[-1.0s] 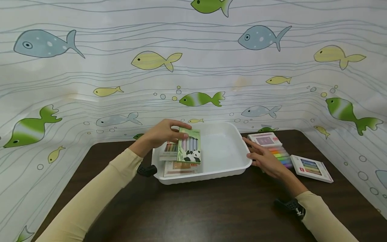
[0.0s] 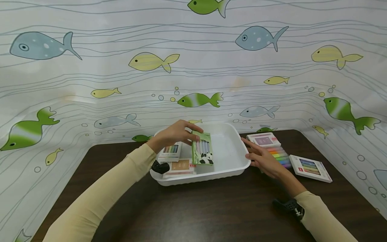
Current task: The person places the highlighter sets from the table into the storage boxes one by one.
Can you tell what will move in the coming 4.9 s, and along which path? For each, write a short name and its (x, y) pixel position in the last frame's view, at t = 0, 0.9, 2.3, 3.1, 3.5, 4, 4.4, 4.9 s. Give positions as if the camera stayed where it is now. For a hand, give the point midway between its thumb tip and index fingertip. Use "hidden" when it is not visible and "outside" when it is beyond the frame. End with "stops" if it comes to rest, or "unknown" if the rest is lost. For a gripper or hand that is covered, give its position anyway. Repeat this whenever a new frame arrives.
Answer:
green panda highlighter box: (203, 149) (209, 160) stops
left hand: (198, 136) (204, 143) (188, 138) (162, 139) (153, 138) (149, 143) stops

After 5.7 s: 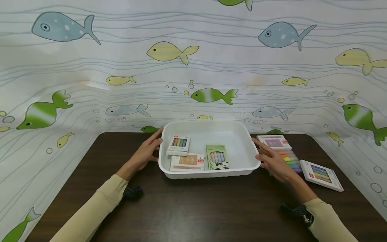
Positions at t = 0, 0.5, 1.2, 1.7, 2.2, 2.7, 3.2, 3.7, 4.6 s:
right hand: (253, 147) (254, 147) (253, 147) (264, 146) (280, 148) (299, 152) (316, 159) (322, 167) (326, 173)

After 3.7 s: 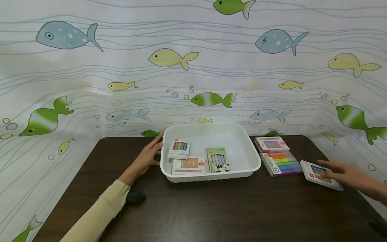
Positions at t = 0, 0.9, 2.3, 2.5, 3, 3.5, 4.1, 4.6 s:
white highlighter box with multicolor window: (321, 175) (322, 174) hidden (312, 169) (294, 155) (263, 144) (231, 139) (211, 140)

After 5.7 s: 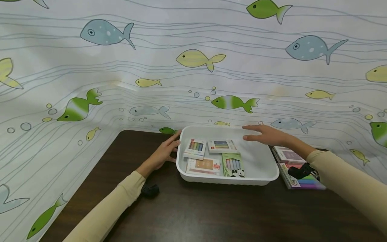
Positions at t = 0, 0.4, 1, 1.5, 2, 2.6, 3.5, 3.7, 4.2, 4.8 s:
white and purple highlighter box: (290, 155) (290, 155) (290, 155) (290, 155) (292, 155) (292, 152) (292, 147) (292, 142) (280, 138) (264, 136)
right hand: (242, 133) (260, 136) (283, 146) (294, 151) (295, 153) (295, 151) (303, 144) (305, 141) (292, 135) (276, 132)

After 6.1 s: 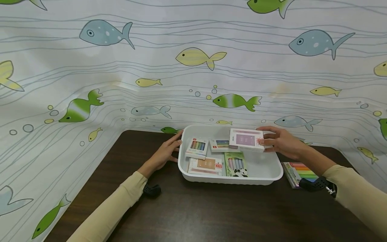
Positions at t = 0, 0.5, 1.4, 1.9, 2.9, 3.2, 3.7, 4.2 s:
white and purple highlighter box: (247, 140) (236, 140) (209, 142) (202, 143) stops
right hand: (256, 135) (244, 135) (218, 136) (211, 139) (221, 146) (229, 144) (245, 141) (262, 146)

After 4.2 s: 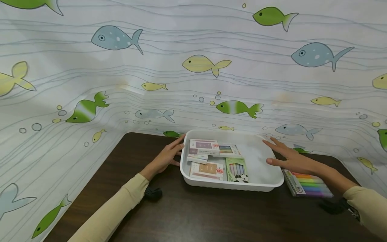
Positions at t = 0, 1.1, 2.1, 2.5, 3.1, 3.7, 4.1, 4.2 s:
clear pack of rainbow highlighters: (307, 184) (307, 184) (307, 184) (307, 184) (305, 182) (310, 183) (315, 182) (315, 184)
right hand: (264, 152) (304, 165) (315, 177) (312, 179) (311, 179) (313, 179) stops

